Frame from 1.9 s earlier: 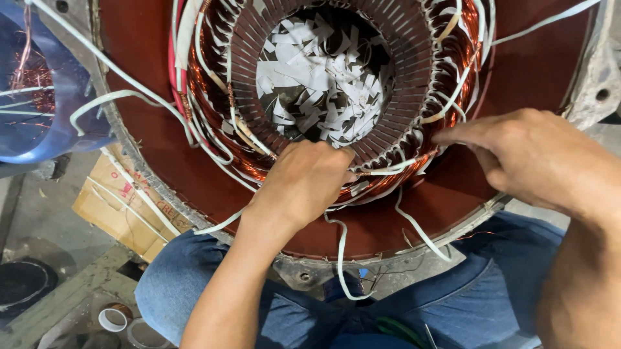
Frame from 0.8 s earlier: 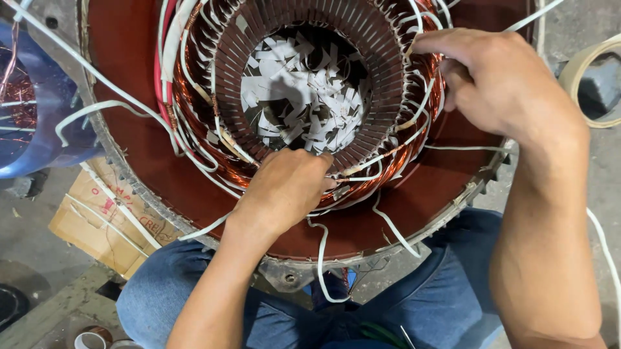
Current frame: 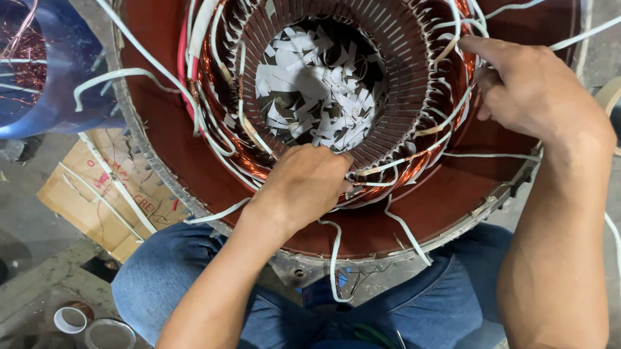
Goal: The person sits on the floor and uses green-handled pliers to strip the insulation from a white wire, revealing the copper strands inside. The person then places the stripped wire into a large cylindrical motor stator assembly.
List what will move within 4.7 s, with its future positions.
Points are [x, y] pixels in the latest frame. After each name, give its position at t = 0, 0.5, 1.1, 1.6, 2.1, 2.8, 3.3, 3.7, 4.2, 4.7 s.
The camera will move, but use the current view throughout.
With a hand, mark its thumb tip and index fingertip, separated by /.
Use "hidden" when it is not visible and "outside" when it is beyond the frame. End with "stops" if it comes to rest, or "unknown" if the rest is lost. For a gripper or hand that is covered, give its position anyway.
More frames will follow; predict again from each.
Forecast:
long white lead wire: [519, 156] [519, 156] [519, 156] [519, 156] [527, 175] [530, 152] stops
left hand: [344, 183]/[329, 179] [324, 177]/[326, 174] [321, 182]/[320, 186] [342, 187]/[329, 175] [342, 183]/[325, 172] [340, 180]/[326, 166] [323, 153]/[315, 127] [368, 69]/[355, 49] [404, 43]/outside [370, 43]/outside
right hand: [500, 83]/[469, 46] [489, 72]/[459, 51] [507, 74]/[467, 37] [483, 71]/[474, 43] [531, 193]/[529, 175] [464, 80]/[448, 57] [451, 61]/[445, 52] [450, 79]/[441, 72] [450, 79]/[442, 73] [439, 79]/[434, 74]

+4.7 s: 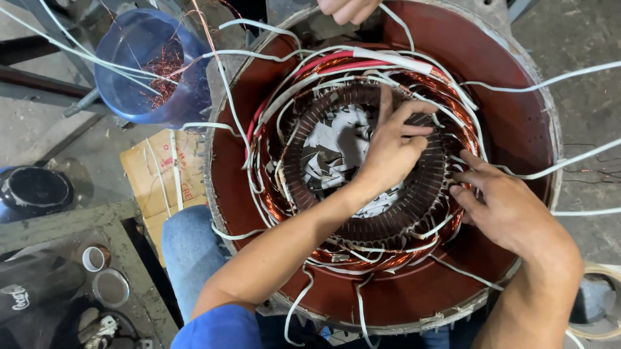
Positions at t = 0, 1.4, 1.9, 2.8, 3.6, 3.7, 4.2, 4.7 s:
left hand: [418, 145]/[437, 110] [348, 84]/[340, 83] [358, 105]/[346, 83] [363, 104]/[347, 80] [355, 109]/[343, 74] [355, 109]/[348, 73] [352, 105]/[349, 84] [354, 99]/[351, 84]
right hand: [462, 196]/[460, 190] [462, 193]/[459, 186] [460, 180]/[449, 160] [435, 66]/[423, 59] [430, 76]/[396, 59] [422, 81]/[394, 64] [427, 95]/[407, 64] [443, 93]/[430, 65]

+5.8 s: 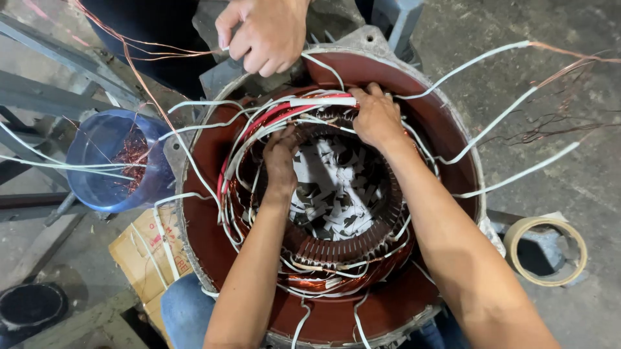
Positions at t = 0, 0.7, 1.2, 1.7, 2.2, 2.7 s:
left hand: [292, 140]/[285, 123] [288, 145]/[288, 141] [282, 159]/[279, 148] [279, 145]/[278, 138] [310, 155]/[300, 137] [318, 190]/[317, 181]
right hand: [365, 116]/[351, 92] [368, 123]/[353, 102] [355, 137]/[348, 103] [350, 131]/[338, 93] [321, 152]/[314, 116] [456, 153]/[440, 121]

